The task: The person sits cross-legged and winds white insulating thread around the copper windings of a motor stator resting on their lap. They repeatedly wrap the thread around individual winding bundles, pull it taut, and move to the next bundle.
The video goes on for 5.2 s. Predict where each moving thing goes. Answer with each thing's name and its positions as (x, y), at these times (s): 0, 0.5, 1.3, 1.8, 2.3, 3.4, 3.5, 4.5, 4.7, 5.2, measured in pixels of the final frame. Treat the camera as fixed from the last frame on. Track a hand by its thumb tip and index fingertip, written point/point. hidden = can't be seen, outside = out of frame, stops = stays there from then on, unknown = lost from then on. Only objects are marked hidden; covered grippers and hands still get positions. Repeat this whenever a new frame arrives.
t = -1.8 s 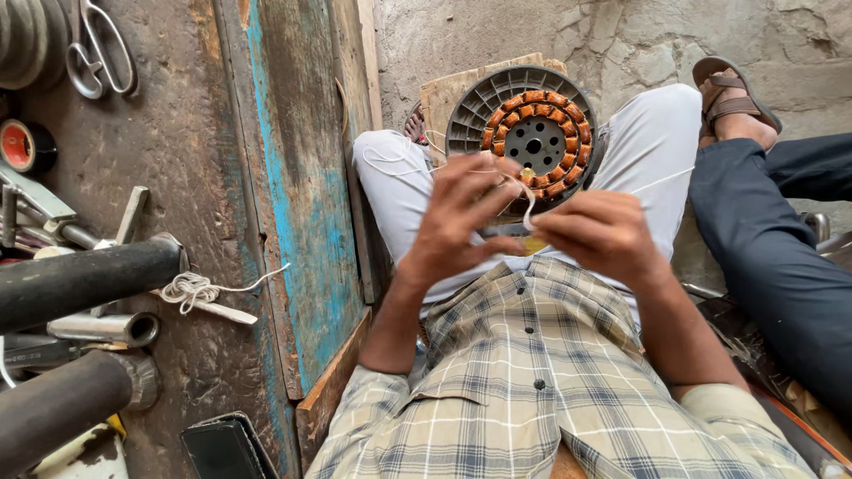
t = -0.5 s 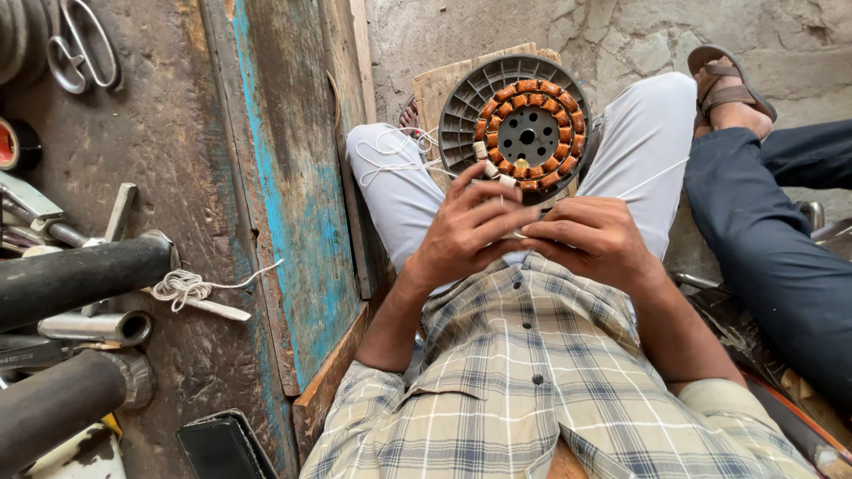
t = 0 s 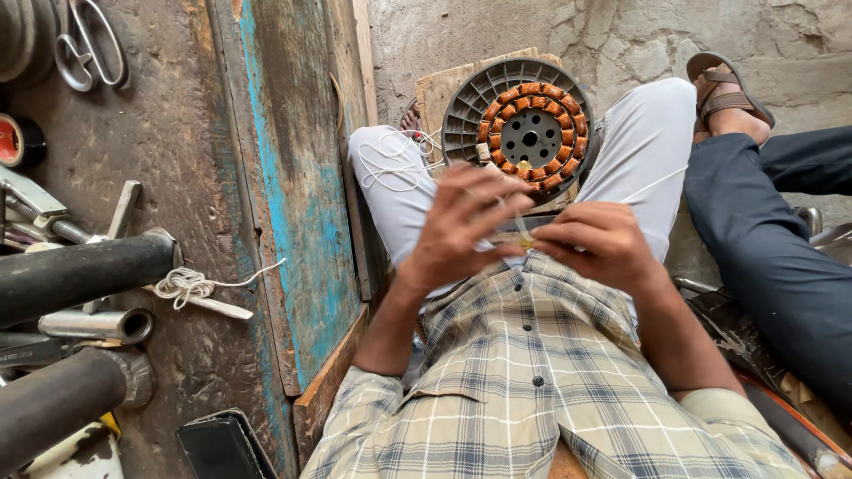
long white insulating thread: (524, 232) (522, 198) (522, 229) (523, 237) (522, 217) (512, 231) (513, 239) (405, 172) stops
left hand: (512, 245)/(508, 201) (423, 194)/(406, 165) (484, 242)/(487, 237) (522, 254)/(517, 215) (499, 232)/(485, 197) (503, 245)/(505, 229) (505, 252)/(507, 239) (566, 306)/(565, 289) (529, 252)/(528, 232) (537, 239)/(541, 214)
right hand: (543, 243)/(548, 229) (559, 224)/(563, 213) (557, 228)/(563, 217) (536, 239)/(541, 226) (542, 238)/(548, 226) (570, 218)/(573, 204) (572, 212)/(574, 203) (603, 220)/(596, 209) (581, 222)/(589, 206) (536, 245)/(538, 235)

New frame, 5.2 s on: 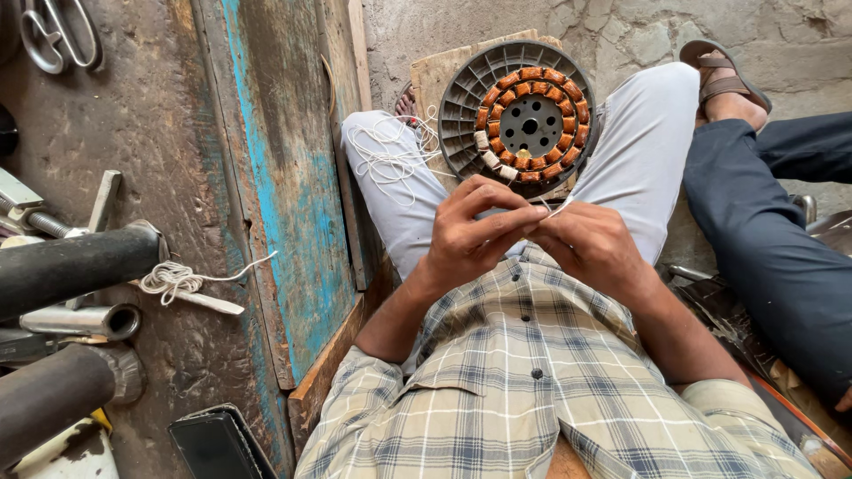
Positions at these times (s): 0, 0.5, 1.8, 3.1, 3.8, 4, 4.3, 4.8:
left hand: (536, 230)/(541, 205) (515, 238)/(515, 226) (519, 224)/(517, 211) (508, 204)/(504, 193) (511, 200)/(509, 189) stops
right hand: (533, 236)/(536, 225) (586, 193)/(593, 183) (552, 219)/(567, 210) (573, 155)/(587, 153) (575, 160)/(587, 154) (578, 160)/(591, 154) (569, 159)/(582, 153) (549, 157)/(563, 152)

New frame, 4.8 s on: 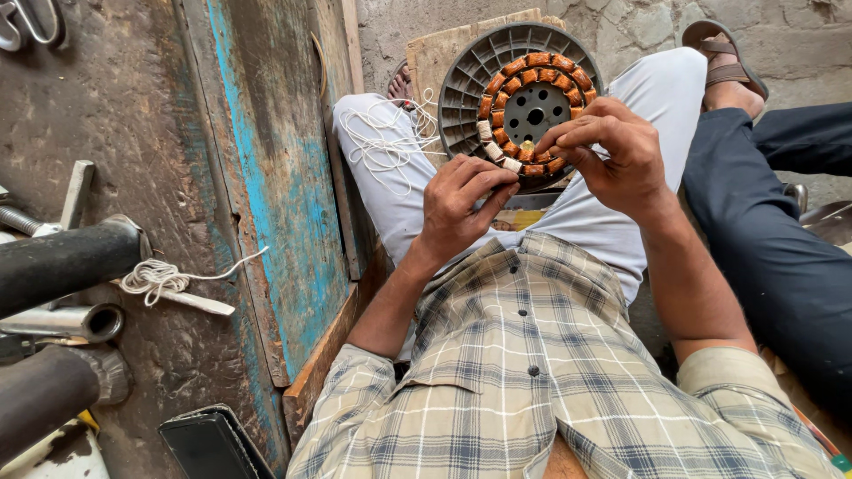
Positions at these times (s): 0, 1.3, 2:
left hand: (515, 188)/(512, 177) (527, 196)/(533, 182) (536, 243)/(540, 223)
right hand: (552, 146)/(567, 141) (536, 159)/(535, 142) (491, 307)/(465, 294)

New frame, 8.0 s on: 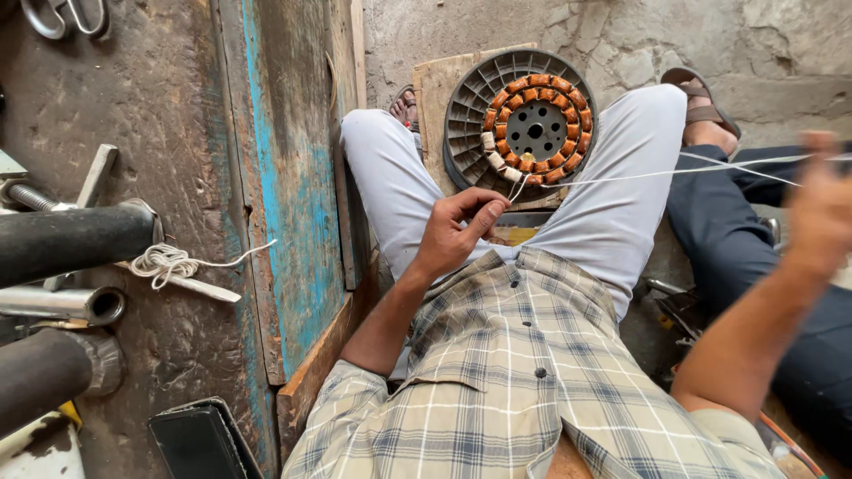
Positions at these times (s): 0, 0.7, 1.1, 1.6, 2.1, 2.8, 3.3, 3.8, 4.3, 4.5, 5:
long white insulating thread: (626, 177) (560, 191) (541, 192) (521, 172) (527, 157) (527, 157) (541, 195) (567, 203) (531, 230) (514, 237) (539, 232)
left hand: (499, 210)/(507, 205) (501, 223)/(515, 215) (487, 218)/(504, 207) (494, 192)/(494, 161) (512, 192)/(503, 165) (515, 194)/(520, 178) (520, 191)/(523, 172) (523, 190)/(526, 172) stops
right hand: (732, 167)/(783, 127) (693, 156)/(715, 146) (509, 215)/(500, 200) (520, 195)/(530, 194) (524, 165)/(535, 167) (532, 164)/(541, 157) (555, 214)/(565, 185) (566, 234)/(575, 206) (516, 257)/(518, 235) (499, 265)/(510, 245) (547, 232)/(525, 255)

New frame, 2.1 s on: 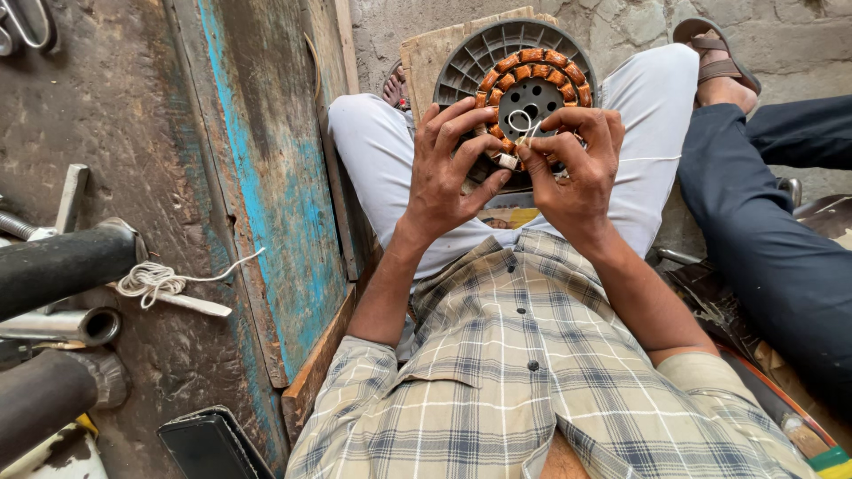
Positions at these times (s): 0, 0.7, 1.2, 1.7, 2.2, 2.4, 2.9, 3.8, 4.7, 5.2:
long white insulating thread: (524, 137) (525, 136) (543, 173) (570, 182) (533, 212) (513, 224) (539, 217) (529, 241) (515, 196) (514, 199)
left hand: (511, 174)/(500, 147) (514, 176)/(518, 160) (519, 172)/(521, 153) (523, 172)/(524, 153) (524, 174)/(521, 157) (526, 174)/(522, 155) (527, 174)/(524, 158) (515, 242)/(507, 242) (493, 221)/(490, 237) (433, 211)/(435, 216)
right hand: (522, 145)/(534, 147) (530, 143)/(540, 136) (558, 192)/(568, 161) (570, 214)/(579, 184) (518, 241)/(519, 218) (499, 254)/(510, 232) (547, 219)/(526, 240) (549, 247)/(547, 237) (535, 181)/(547, 175) (617, 195)/(617, 195)

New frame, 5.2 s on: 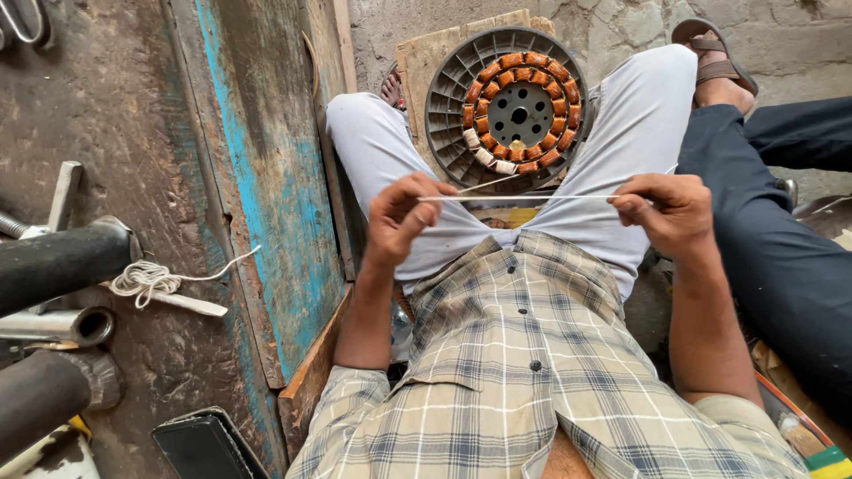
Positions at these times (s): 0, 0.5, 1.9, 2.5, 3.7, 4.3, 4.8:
long white insulating thread: (513, 198) (502, 223) (506, 229) (505, 215) (492, 213) (489, 211) (427, 161)
left hand: (431, 210)/(433, 215) (469, 248)/(470, 209) (496, 247)/(498, 222) (515, 231)/(506, 216) unknown
right hand: (615, 195)/(616, 195) (502, 253)/(512, 240) (524, 229)/(529, 217) (522, 221)/(522, 206) (511, 236)/(508, 222) (507, 235)/(508, 221) (522, 228)/(530, 218)

